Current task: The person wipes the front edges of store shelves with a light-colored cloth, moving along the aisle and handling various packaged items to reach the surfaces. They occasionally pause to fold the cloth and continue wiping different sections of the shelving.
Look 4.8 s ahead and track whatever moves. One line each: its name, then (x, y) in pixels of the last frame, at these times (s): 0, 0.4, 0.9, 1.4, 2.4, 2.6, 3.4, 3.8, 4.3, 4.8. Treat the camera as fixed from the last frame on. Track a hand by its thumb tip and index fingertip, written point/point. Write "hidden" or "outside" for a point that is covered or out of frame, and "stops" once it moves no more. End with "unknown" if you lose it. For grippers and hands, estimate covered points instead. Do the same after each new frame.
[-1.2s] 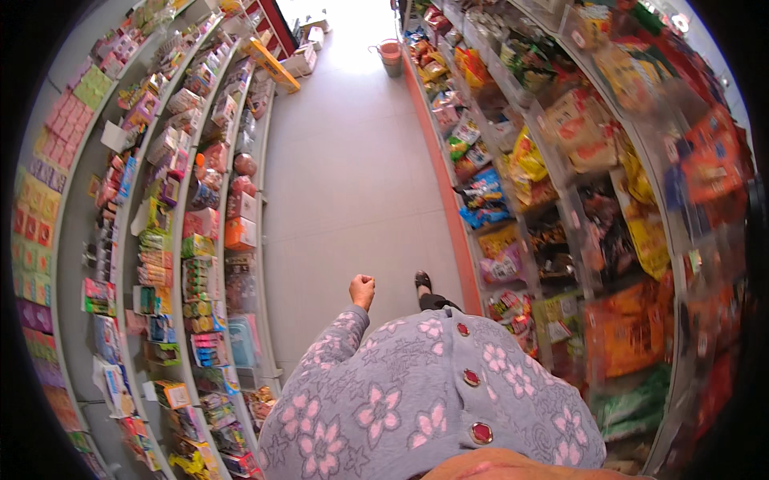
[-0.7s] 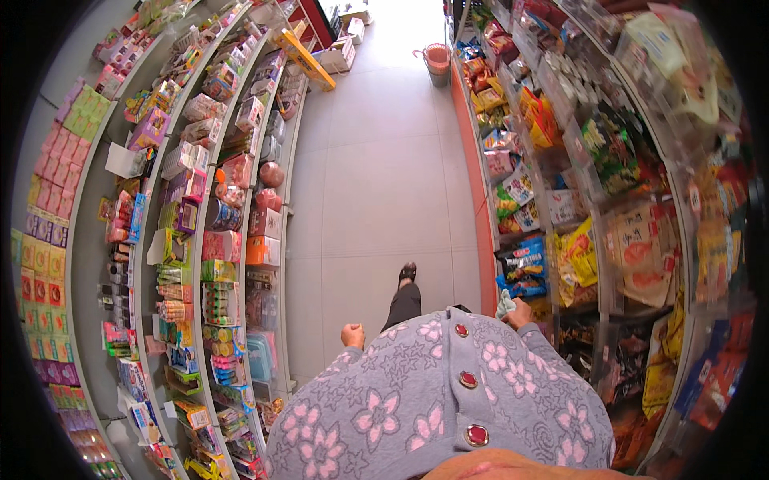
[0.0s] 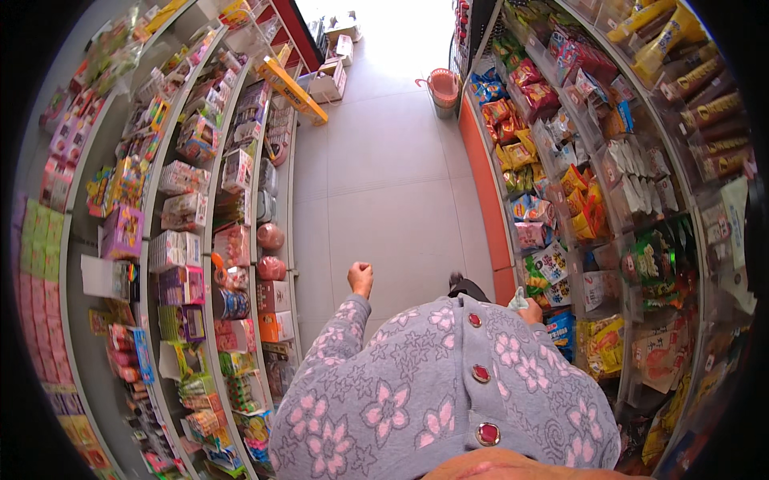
small pale green cloth: (518, 300) (510, 262) (484, 189) (456, 144) (428, 69) (426, 62) (421, 40) hidden hidden hidden
left hand: (368, 266)/(368, 268) (359, 211)/(359, 211) (329, 203)/(328, 204) (318, 126)/(317, 127) (318, 58)/(318, 59) (320, 41)/(319, 42) (340, 10)/(340, 10) (335, 4)/(335, 4) (323, 0)/(322, 0) outside
right hand: (514, 316)/(522, 304) (507, 271)/(515, 265) (483, 195)/(490, 188) (454, 151)/(462, 146) (424, 72)/(431, 70) (419, 66)/(427, 66) (415, 41)/(423, 43) (414, 33)/(423, 36) (404, 26)/(414, 30) (401, 24)/(413, 28)

